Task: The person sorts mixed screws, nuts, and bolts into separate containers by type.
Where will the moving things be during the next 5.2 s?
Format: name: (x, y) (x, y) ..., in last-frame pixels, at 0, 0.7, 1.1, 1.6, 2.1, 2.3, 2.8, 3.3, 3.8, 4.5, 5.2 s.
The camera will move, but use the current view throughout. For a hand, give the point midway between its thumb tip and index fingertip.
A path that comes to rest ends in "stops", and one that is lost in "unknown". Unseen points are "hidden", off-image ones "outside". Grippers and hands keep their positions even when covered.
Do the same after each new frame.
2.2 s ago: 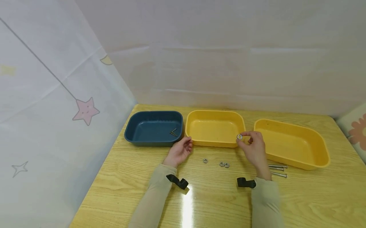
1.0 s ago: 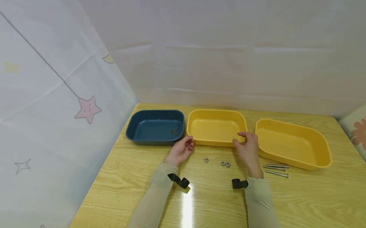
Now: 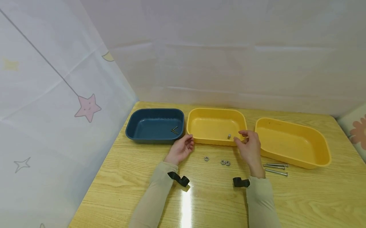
right hand: (233, 135) (235, 136) (227, 144) (225, 158) (223, 163) (223, 163) (223, 164) (223, 164) (224, 165) (225, 165) (226, 162)

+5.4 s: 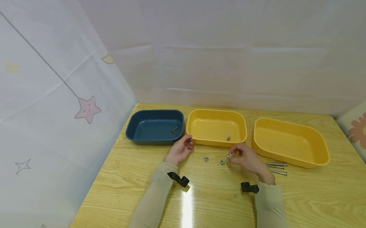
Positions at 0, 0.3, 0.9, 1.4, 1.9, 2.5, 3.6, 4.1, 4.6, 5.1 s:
silver hex nut: (229, 155) (228, 148) (222, 140) (221, 138) (220, 138) (226, 123) stops
right hand: (225, 158) (223, 150) (218, 142) (217, 140) (216, 140) (216, 140) (220, 140) (222, 149) (218, 161) (217, 163)

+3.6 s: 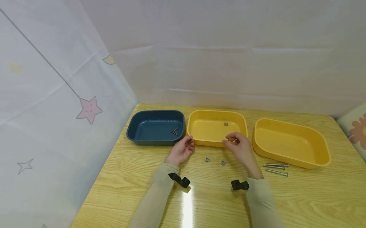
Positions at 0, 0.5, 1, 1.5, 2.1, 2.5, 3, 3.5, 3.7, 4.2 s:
silver hex nut: (223, 163) (223, 163) (223, 163) (223, 163) (223, 163) (223, 162) (223, 162) (224, 159) (224, 157) (226, 152)
right hand: (220, 140) (223, 150) (218, 161) (218, 163) (218, 164) (218, 164) (218, 163) (218, 161) (219, 159) (220, 154)

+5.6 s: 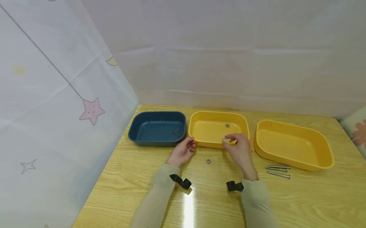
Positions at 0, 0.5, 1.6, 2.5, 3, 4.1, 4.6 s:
silver hex nut: (225, 140) (220, 140) (217, 139) stops
right hand: (220, 141) (215, 140) (214, 140) (215, 141) (213, 145) (204, 161) (204, 162)

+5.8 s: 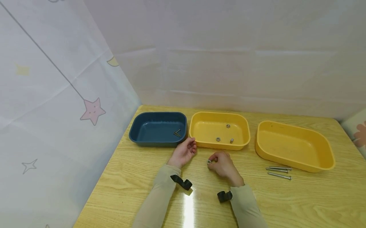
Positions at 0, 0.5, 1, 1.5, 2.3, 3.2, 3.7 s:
silver hex nut: (209, 161) (209, 158) (208, 148) (207, 141) (206, 141) (205, 133) (205, 133)
right hand: (205, 164) (205, 159) (203, 149) (201, 143) stops

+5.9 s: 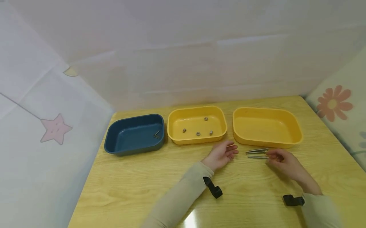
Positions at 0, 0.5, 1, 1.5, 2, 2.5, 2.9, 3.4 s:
long silver bolt: (258, 157) (259, 159) (260, 161) (259, 162) (259, 165) (259, 165) (262, 163) (266, 156)
left hand: (230, 142) (236, 138) stops
right hand: (262, 157) (260, 160) (260, 163) (260, 164) (260, 168) (261, 168) (264, 166) (267, 159)

